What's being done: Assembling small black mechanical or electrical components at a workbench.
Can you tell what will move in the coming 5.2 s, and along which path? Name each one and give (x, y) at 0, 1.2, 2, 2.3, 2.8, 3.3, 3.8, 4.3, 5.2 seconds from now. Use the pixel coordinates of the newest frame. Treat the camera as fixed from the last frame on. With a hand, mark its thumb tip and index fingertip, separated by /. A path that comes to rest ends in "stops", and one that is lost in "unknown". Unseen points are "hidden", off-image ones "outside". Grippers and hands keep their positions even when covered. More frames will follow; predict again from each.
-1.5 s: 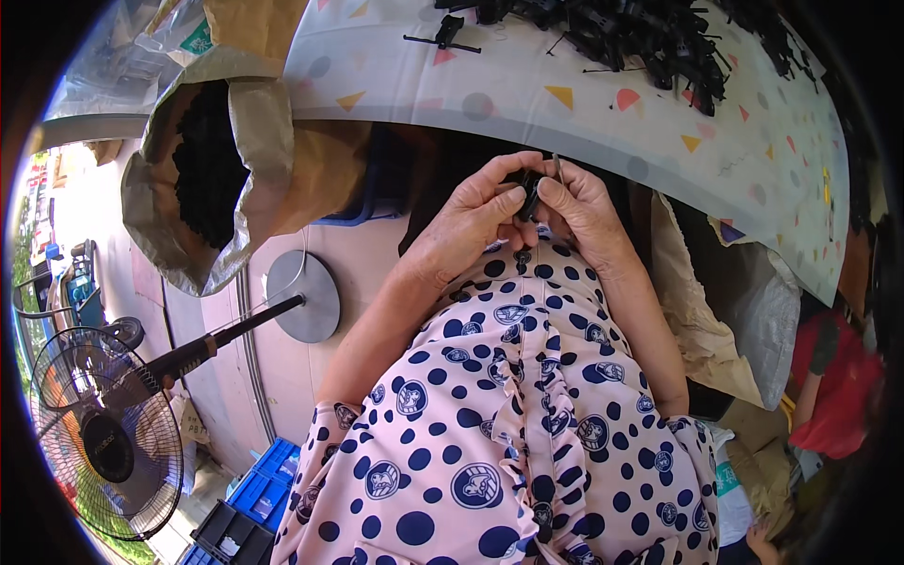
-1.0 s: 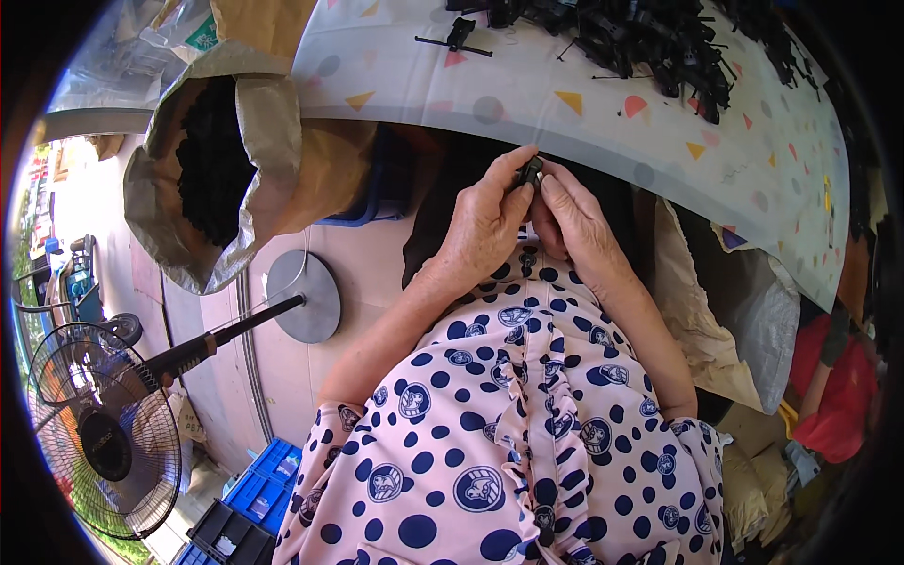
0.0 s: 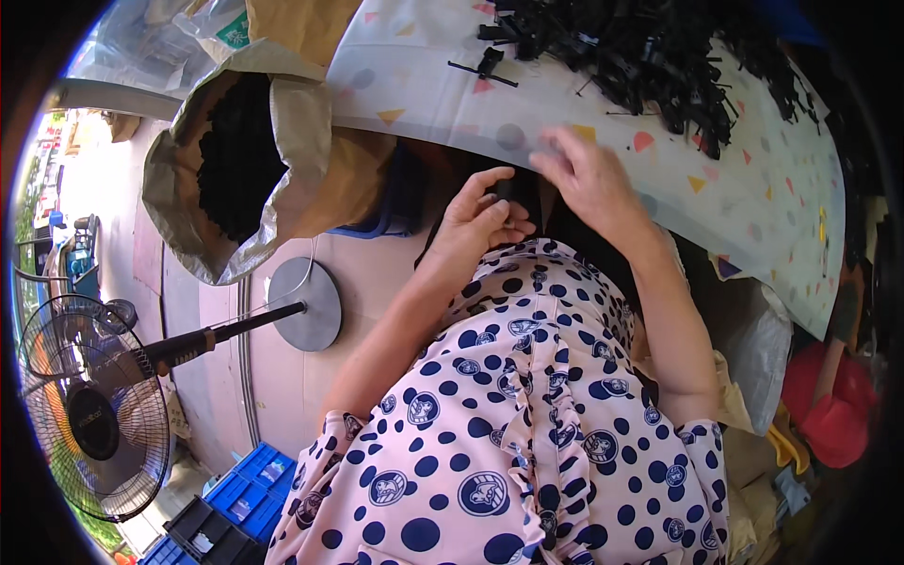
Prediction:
small metal blade tool: hidden hidden (540, 201) (571, 199) (577, 201) (557, 201) (523, 194) hidden hidden
small black plastic part: (500, 191) hidden hidden (494, 230) (518, 258) hidden hidden hidden hidden
small black plastic part: (490, 61) (528, 196) (529, 206) (514, 188) (545, 221) (541, 198) (519, 193) hidden hidden
left hand: (506, 202)/(511, 177) (544, 216)/(539, 180) (531, 220)/(535, 190) (514, 191)/(525, 161) (551, 220)/(565, 192) (537, 212)/(548, 182) (516, 206)/(527, 175) (253, 151)/(249, 126) (534, 183)/(557, 182)
right hand: (533, 161)/(535, 144) (569, 210)/(560, 205) (544, 207)/(539, 207) (555, 205)/(545, 202) (561, 213)/(547, 204) (570, 199)/(540, 192) (527, 196)/(511, 181) (599, 102)/(612, 85) (570, 213)/(554, 194)

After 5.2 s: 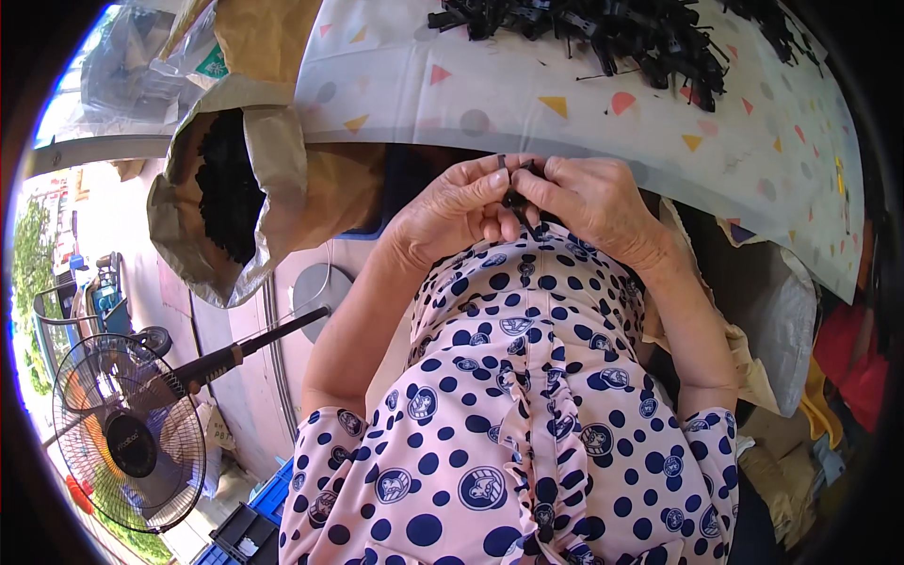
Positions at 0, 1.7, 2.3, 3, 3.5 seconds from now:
small metal blade tool: hidden (554, 174) (529, 178) hidden hidden
small black plastic part: (520, 195) (528, 204) (517, 180) (502, 190) (512, 227)
left hand: (502, 168)/(532, 162) (521, 197)/(544, 171) (518, 194)/(524, 159) (504, 201)/(508, 160) (511, 186)/(523, 191)
right hand: (550, 194)/(527, 176) (542, 185)/(520, 181) (539, 177)/(513, 181) (517, 186)/(505, 175) (608, 89)/(615, 69)

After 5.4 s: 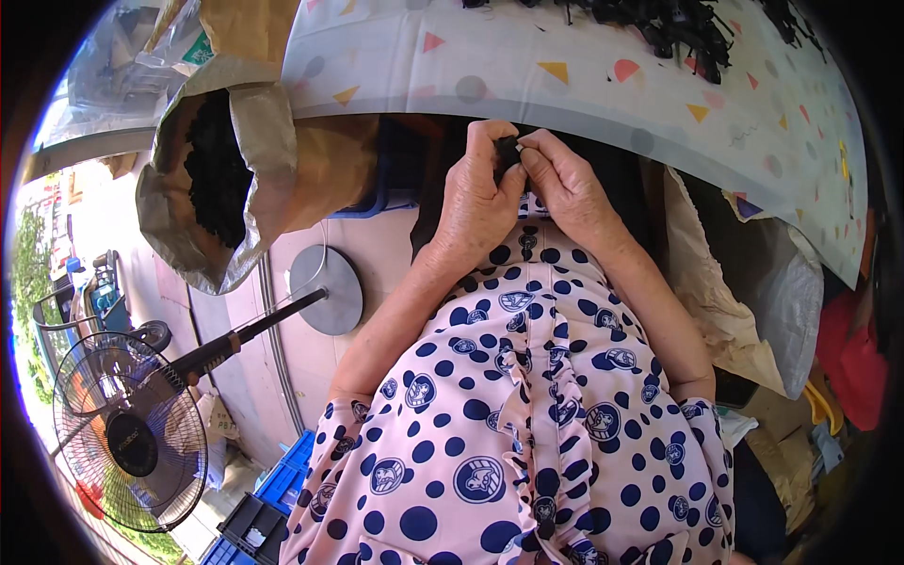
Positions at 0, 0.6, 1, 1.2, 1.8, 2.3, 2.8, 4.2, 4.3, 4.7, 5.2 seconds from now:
small metal blade tool: (520, 147) (572, 144) (555, 145) (560, 144) (510, 148) (500, 151) hidden hidden hidden (549, 162) (528, 161)
small black plastic part: hidden (484, 192) (498, 220) hidden hidden hidden hidden hidden hidden hidden hidden
small black plastic part: (506, 155) (503, 144) (530, 176) (526, 164) (503, 147) (498, 149) hidden hidden hidden hidden hidden
small black plastic part: hidden hidden hidden hidden hidden hidden hidden (501, 139) (502, 157) (524, 169) (523, 159)
left hand: (511, 168)/(506, 135) (494, 142)/(507, 114) (521, 165)/(546, 144) (529, 181)/(545, 150) (501, 162)/(503, 131) (495, 164)/(497, 129) (222, 156)/(210, 134) (448, 110)/(502, 118) (456, 124)/(510, 130) (513, 165)/(530, 142) (523, 178)/(526, 139)
right hand: (525, 155)/(516, 154) (548, 153)/(543, 152) (542, 157)/(526, 149) (539, 162)/(529, 160) (516, 148)/(494, 143) (506, 154)/(485, 143) (579, 21)/outside (542, 131)/(503, 107) (548, 150)/(505, 125) (548, 177)/(535, 142) (537, 164)/(517, 149)

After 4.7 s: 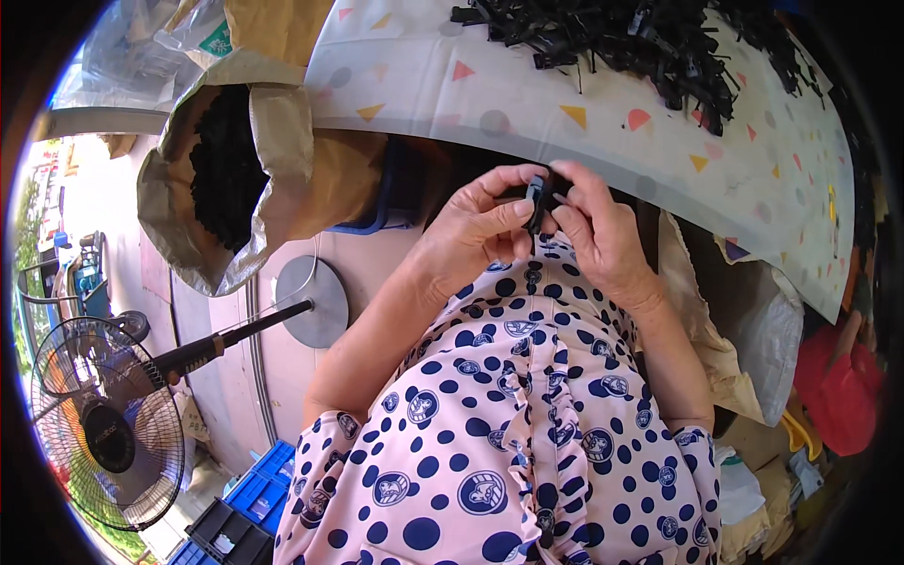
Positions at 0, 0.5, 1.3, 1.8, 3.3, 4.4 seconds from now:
small metal blade tool: (559, 199) (538, 195) (545, 184) (569, 186) (512, 197) (595, 145)
small black plastic part: (535, 203) (532, 194) (501, 175) (507, 185) (502, 200) hidden
left hand: (527, 199)/(542, 178) (530, 211)/(537, 175) (498, 182)/(494, 145) (498, 186)/(507, 160) (506, 215)/(503, 190) (560, 162)/(548, 88)
right hand: (557, 213)/(549, 179) (547, 200)/(528, 183) (540, 187)/(527, 181) (548, 199)/(538, 199) (513, 201)/(508, 203) (572, 158)/(564, 148)

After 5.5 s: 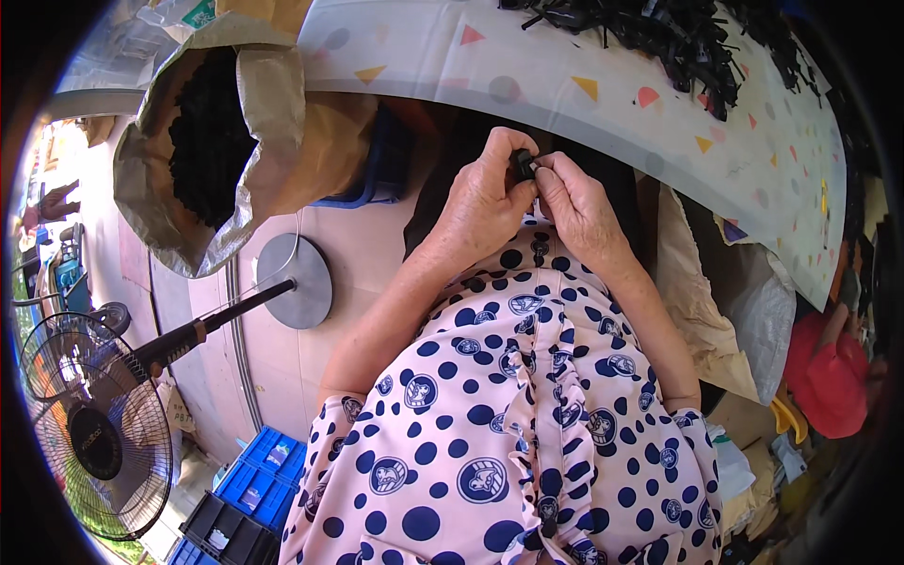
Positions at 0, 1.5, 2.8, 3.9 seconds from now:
small metal blade tool: (534, 165) (580, 155) hidden (598, 92)
small black plastic part: (520, 165) (548, 172) (258, 98) hidden
left hand: (523, 182)/(527, 155) (555, 189)/(565, 150) (285, 111)/(268, 78) (570, 135)/(556, 86)
right hand: (541, 170)/(533, 176) (562, 170)/(544, 160) (604, 92)/(611, 69) (577, 97)/(571, 97)

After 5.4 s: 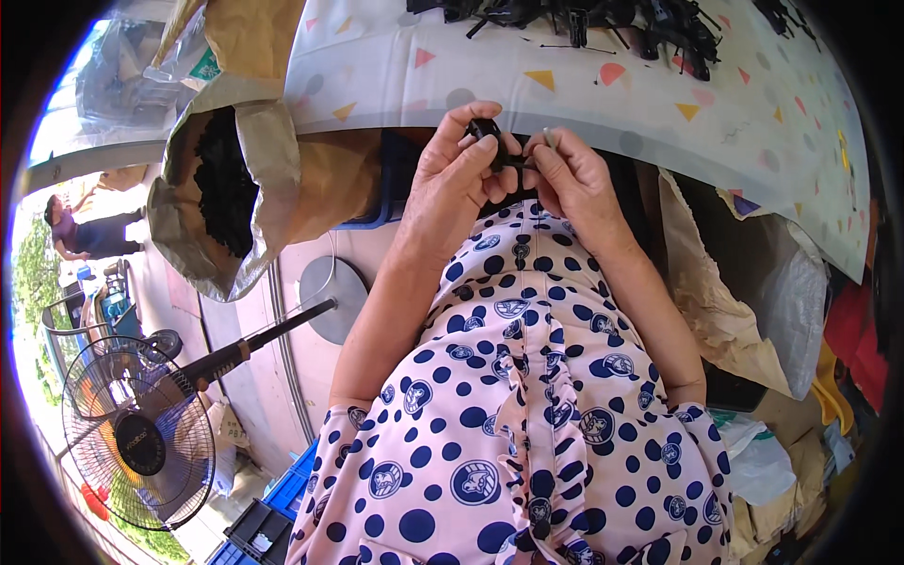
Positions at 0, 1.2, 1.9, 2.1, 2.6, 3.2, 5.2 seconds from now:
small metal blade tool: (549, 140) (502, 147) hidden hidden hidden hidden (541, 142)
small black plastic part: (490, 143) (493, 149) (241, 153) hidden hidden hidden hidden
small black plastic part: hidden hidden hidden hidden outside (499, 113) (476, 147)
left hand: (491, 136)/(494, 109) (496, 162)/(497, 130) (266, 154)/(250, 131) (239, 166)/(220, 143) (381, 108)/(375, 77) (451, 91)/(492, 95) (472, 149)/(468, 118)
right hand: (538, 146)/(527, 150) (506, 145)/(489, 148) (505, 47)/(517, 24) (519, 22)/(530, 1) outside (524, 119)/(507, 94) (519, 152)/(511, 150)

